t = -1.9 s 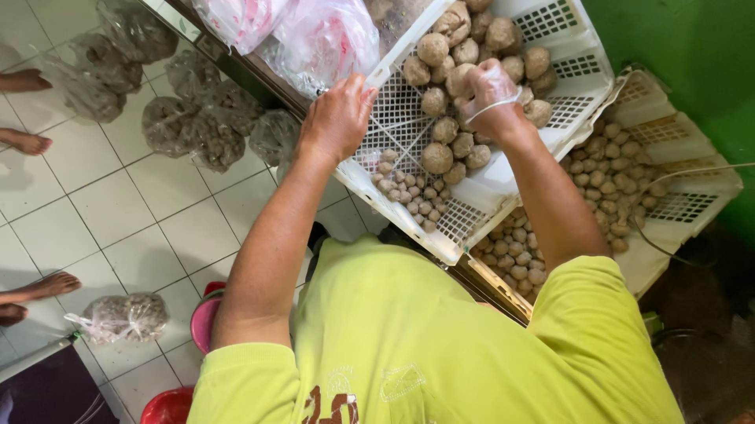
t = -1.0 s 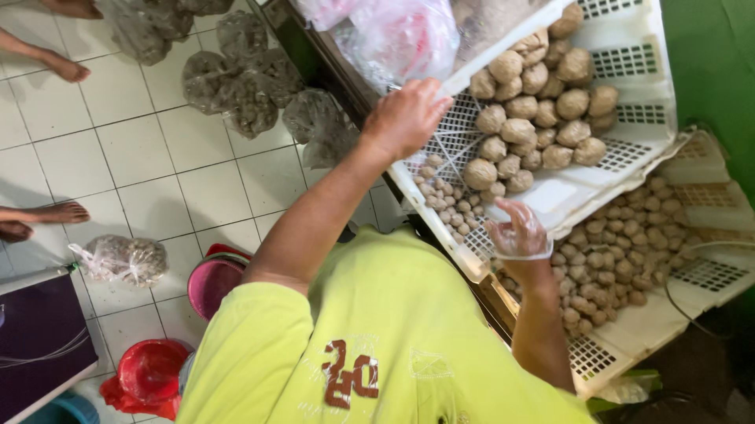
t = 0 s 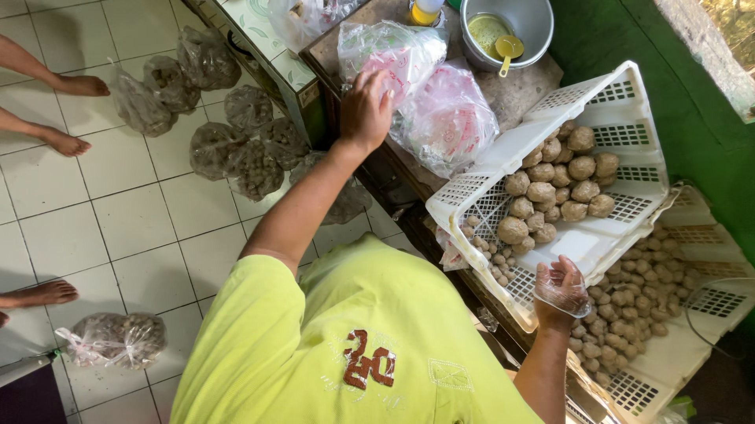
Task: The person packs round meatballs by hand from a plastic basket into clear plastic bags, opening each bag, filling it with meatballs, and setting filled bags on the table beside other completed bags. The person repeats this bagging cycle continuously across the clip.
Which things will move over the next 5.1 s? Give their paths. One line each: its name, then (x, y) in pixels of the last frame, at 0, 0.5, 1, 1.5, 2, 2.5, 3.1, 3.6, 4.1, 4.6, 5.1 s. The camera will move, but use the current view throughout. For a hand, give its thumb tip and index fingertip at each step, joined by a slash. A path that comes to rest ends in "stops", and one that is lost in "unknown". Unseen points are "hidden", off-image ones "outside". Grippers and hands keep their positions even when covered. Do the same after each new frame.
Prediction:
pack of clear plastic bags with red print: (389, 57) (389, 57) (389, 57) (397, 59) (385, 67) (390, 65) (397, 66) (400, 78) (392, 79) (402, 70) (402, 72)
left hand: (393, 87)/(387, 66) (418, 155)/(418, 149) (436, 133)/(433, 130) (394, 77)/(380, 55) (419, 117)/(416, 107) (401, 105)/(396, 101) (396, 103)/(396, 91) (419, 117)/(409, 121) (407, 127)/(395, 134) (408, 93)/(414, 59) (410, 75)/(414, 35)
right hand: (540, 265)/(560, 256) (529, 264)/(545, 254) (521, 264)/(535, 253) (527, 263)/(541, 252) (539, 262)/(557, 252) (531, 265)/(544, 256) (462, 137)/(465, 130) (413, 104)/(412, 103) (427, 112)/(424, 110) (429, 123)/(426, 122) (426, 130)/(419, 133)

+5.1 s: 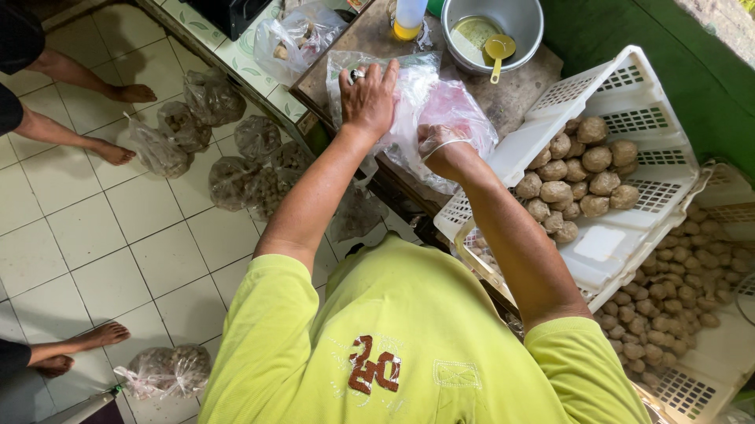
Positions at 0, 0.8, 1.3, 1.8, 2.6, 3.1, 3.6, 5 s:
pack of clear plastic bags with red print: (387, 94) (384, 100) (374, 89) (379, 98) (380, 100) (378, 89) (378, 94) (365, 92)
left hand: (399, 91)/(397, 50) (384, 130)/(384, 90) (374, 86)/(369, 84) (409, 152)/(404, 139) (405, 147)/(400, 143) (408, 130)/(405, 107) (402, 133)/(400, 108) (476, 238)/(466, 202)
right hand: (424, 143)/(417, 146) (422, 123)/(411, 118) (409, 121)/(415, 102) (400, 122)/(401, 108) (396, 121)/(400, 112) (384, 135)/(390, 128) (382, 131)/(386, 137) (561, 263)/(550, 255)

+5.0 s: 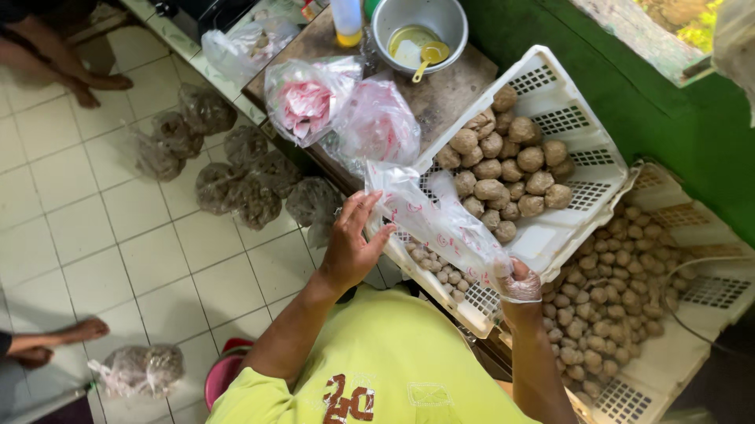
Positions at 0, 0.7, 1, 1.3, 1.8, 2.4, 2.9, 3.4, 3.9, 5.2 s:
single clear plastic bag: (436, 221) (340, 244) (298, 300) (285, 335) (337, 302) (375, 261) (345, 258) (361, 266) (360, 290) (352, 256)
left hand: (392, 229)/(380, 193) (374, 332)/(366, 309) (337, 316)/(337, 294) (350, 331)/(325, 297) (368, 298)/(359, 277) (360, 296)/(360, 287) (345, 285)/(353, 282) (376, 298)/(379, 268) (381, 297)/(395, 293) (374, 274)/(372, 285)
right hand: (498, 265)/(491, 257) (425, 295)/(422, 287) (377, 301)/(375, 293) (363, 299)/(359, 294) (385, 285)/(387, 274) (384, 285)/(377, 262) (416, 282)/(416, 268) (380, 301)/(389, 275) (389, 294)/(397, 279) (383, 269)/(385, 270)

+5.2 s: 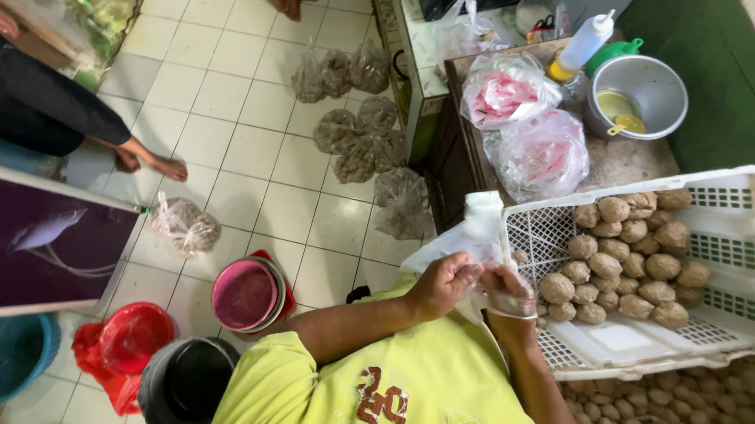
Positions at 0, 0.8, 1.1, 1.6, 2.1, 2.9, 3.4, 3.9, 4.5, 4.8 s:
single clear plastic bag: (466, 245) (463, 291) (438, 273) (453, 261) (514, 280) (560, 317) (565, 276) stops
left hand: (479, 271)/(469, 279) (448, 281)/(463, 242) (415, 270)/(415, 254) (413, 246)/(423, 231) (494, 281)/(499, 248) (552, 277)/(588, 252) (558, 291)/(585, 247) (440, 417)/outside (426, 387)/(444, 406) (458, 421)/outside
right hand: (483, 275)/(484, 277) (493, 317)/(496, 296) (457, 268)/(469, 263) (491, 237)/(487, 228) (507, 351)/(522, 352) (518, 353)/(542, 325) (507, 320)/(526, 292) (546, 315)/(560, 309) (565, 335)/(579, 333) (568, 322)/(585, 324)

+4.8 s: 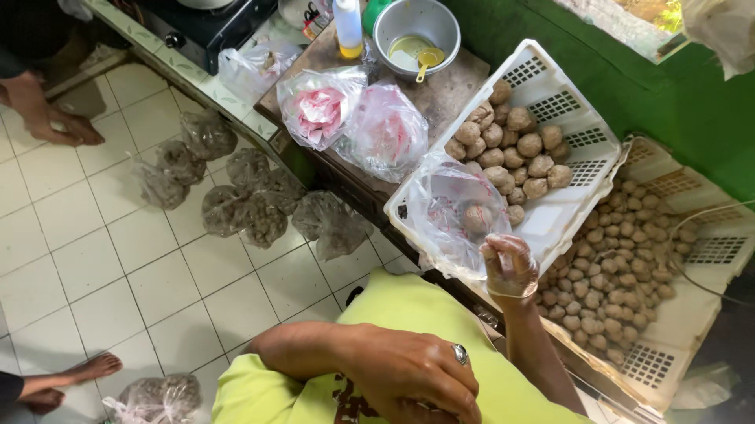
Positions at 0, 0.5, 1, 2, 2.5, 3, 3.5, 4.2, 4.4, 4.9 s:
single clear plastic bag: (455, 216) (453, 215) (448, 221) (443, 228) (444, 230) (443, 234) (445, 227) (459, 218) (447, 213) (446, 212)
left hand: outside (474, 410)/(483, 391) (463, 409)/(470, 388) outside outside (481, 402)/(493, 391) (466, 302)/(473, 249) (418, 193)/(419, 188) (443, 197)/(426, 167) (431, 199)/(435, 167)
right hand: (485, 246)/(495, 241) (493, 249)/(501, 243) (463, 249)/(463, 231) (470, 268)/(474, 260) (469, 269)/(472, 259) (467, 270)/(472, 261) (465, 269)/(469, 260) (455, 251)/(462, 223) (448, 242)/(438, 214) (461, 232)/(461, 223)

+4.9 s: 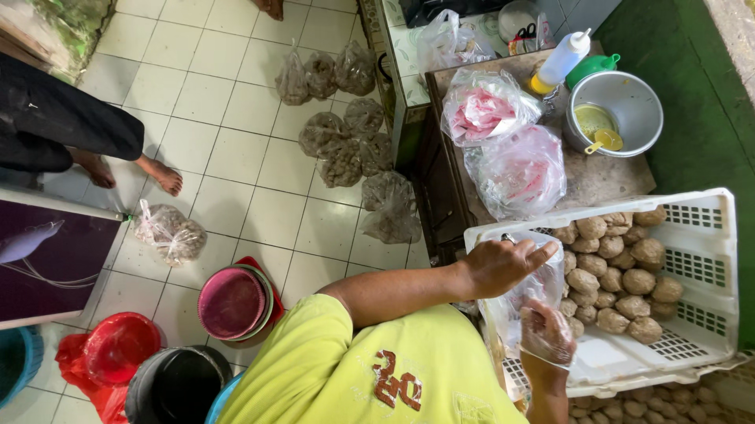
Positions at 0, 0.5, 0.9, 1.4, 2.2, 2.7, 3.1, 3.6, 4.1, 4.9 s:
single clear plastic bag: (527, 283) (532, 303) (534, 304) (536, 305) (538, 306) (531, 313) (535, 309) (541, 315) stops
large round meatball: hidden hidden hidden (589, 273) (545, 318) (535, 304) stops
large round meatball: (644, 330) (644, 330) (644, 330) (644, 330) (644, 330) (644, 330) (649, 338) (655, 349) (526, 304) (568, 319)
left hand: (526, 261)/(554, 239) (515, 258)/(554, 235) (510, 272)/(516, 260) (516, 271)/(528, 258) (533, 279)/(532, 269) (516, 284)/(526, 272) (513, 279)/(521, 267) (524, 284)/(529, 270) (526, 288)/(530, 279) (516, 281)/(523, 272)
right hand: (525, 310)/(531, 302) (525, 324)/(542, 310) (609, 329)/(625, 326) (561, 292)/(573, 277) (531, 315)/(535, 303) (538, 361)/(531, 349) (626, 348)/(647, 322) (628, 344)/(654, 326) (512, 304)/(521, 290) (605, 327)/(606, 323)

